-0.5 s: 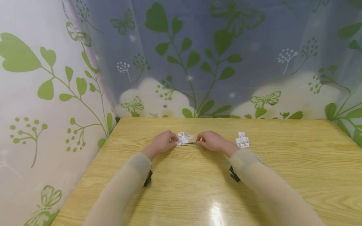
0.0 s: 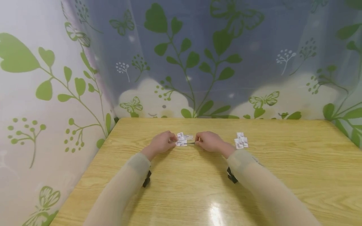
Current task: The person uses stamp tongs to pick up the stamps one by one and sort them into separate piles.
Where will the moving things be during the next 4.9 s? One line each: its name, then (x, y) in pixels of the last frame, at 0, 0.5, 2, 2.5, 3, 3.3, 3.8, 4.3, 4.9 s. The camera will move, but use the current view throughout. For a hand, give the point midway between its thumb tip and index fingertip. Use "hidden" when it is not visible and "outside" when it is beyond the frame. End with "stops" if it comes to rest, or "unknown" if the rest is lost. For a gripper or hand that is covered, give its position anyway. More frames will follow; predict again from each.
metal stamp tongs: (192, 143) (202, 146) (210, 163) (213, 167) (214, 169) (223, 161) (245, 148) (264, 136) (261, 140)
white postage stamp: (182, 143) (190, 146) (202, 169) (202, 169) (202, 169) (209, 161) (230, 145) (250, 133) (248, 138)
left hand: (177, 142) (178, 140) (197, 168) (198, 169) (198, 165) (191, 142) (188, 136) stops
right hand: (195, 142) (205, 145) (213, 160) (216, 164) (217, 165) (226, 159) (247, 147) (264, 137) (261, 140)

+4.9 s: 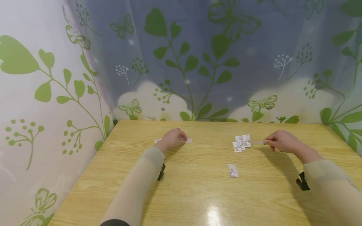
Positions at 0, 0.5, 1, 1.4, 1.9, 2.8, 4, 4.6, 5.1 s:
metal stamp tongs: (259, 143) (262, 143) (255, 138) (231, 135) (209, 137) (198, 142) (196, 141) (196, 140) (201, 139)
right hand: (259, 143) (261, 143) (256, 138) (233, 135) (211, 136) (201, 140) (199, 139) (198, 139) (204, 138)

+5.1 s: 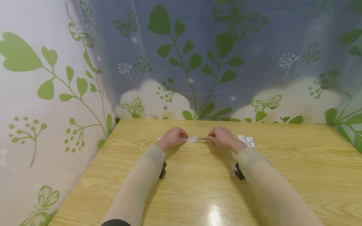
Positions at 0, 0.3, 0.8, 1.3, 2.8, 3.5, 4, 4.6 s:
metal stamp tongs: (204, 139) (212, 136) (222, 156) (219, 169) (218, 170) (244, 164) (264, 172) (256, 178)
beige postage stamp: (193, 139) (201, 135) (207, 158) (206, 174) (208, 172) (231, 163) (250, 170) (243, 178)
left hand: (187, 138) (188, 137) (198, 151) (203, 168) (203, 169) (181, 141) stops
right hand: (206, 138) (215, 136) (227, 155) (223, 166) (223, 169) (246, 162) (271, 173) (262, 177)

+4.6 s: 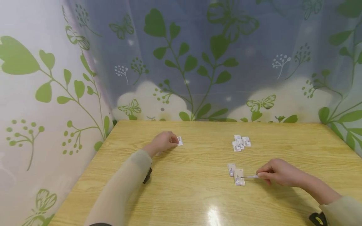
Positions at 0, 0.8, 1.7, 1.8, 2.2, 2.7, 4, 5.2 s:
metal stamp tongs: (252, 176) (259, 168) (210, 139) (206, 138) (195, 141) (190, 143) (194, 141) (215, 174)
white postage stamp: (179, 141) (179, 141) (179, 141) (179, 141) (179, 141) (179, 140) (184, 139) (203, 175)
left hand: (178, 143) (178, 143) (178, 143) (178, 143) (178, 142) (177, 140) (178, 139) (200, 169)
right hand: (258, 175) (260, 165) (213, 139) (209, 138) (199, 141) (194, 142) (198, 140) (219, 170)

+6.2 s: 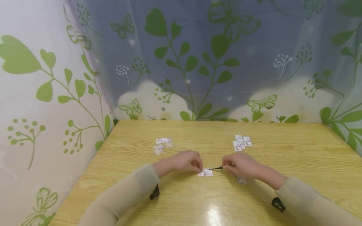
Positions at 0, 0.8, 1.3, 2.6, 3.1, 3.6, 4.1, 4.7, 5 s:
metal stamp tongs: (218, 168) (216, 167) (215, 165) (213, 167) (228, 162) (252, 152) (261, 147) (257, 149) (260, 144)
white postage stamp: (205, 173) (204, 170) (203, 172) (203, 170) (216, 164) (238, 150) (248, 145) (245, 149) (245, 149)
left hand: (200, 169) (201, 167) (201, 166) (199, 166) (174, 147) (168, 143) stops
right hand: (221, 165) (220, 166) (219, 163) (217, 164) (231, 161) (254, 152) (263, 147) (259, 149) (260, 144)

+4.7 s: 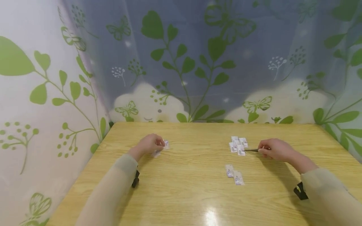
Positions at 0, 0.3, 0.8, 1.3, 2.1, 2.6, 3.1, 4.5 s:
metal stamp tongs: (253, 150) (255, 145) (227, 136) (198, 140) (179, 145) (175, 146) (177, 146) (180, 144)
right hand: (255, 150) (256, 145) (230, 137) (201, 140) (183, 144) (179, 144) (181, 145) (184, 144)

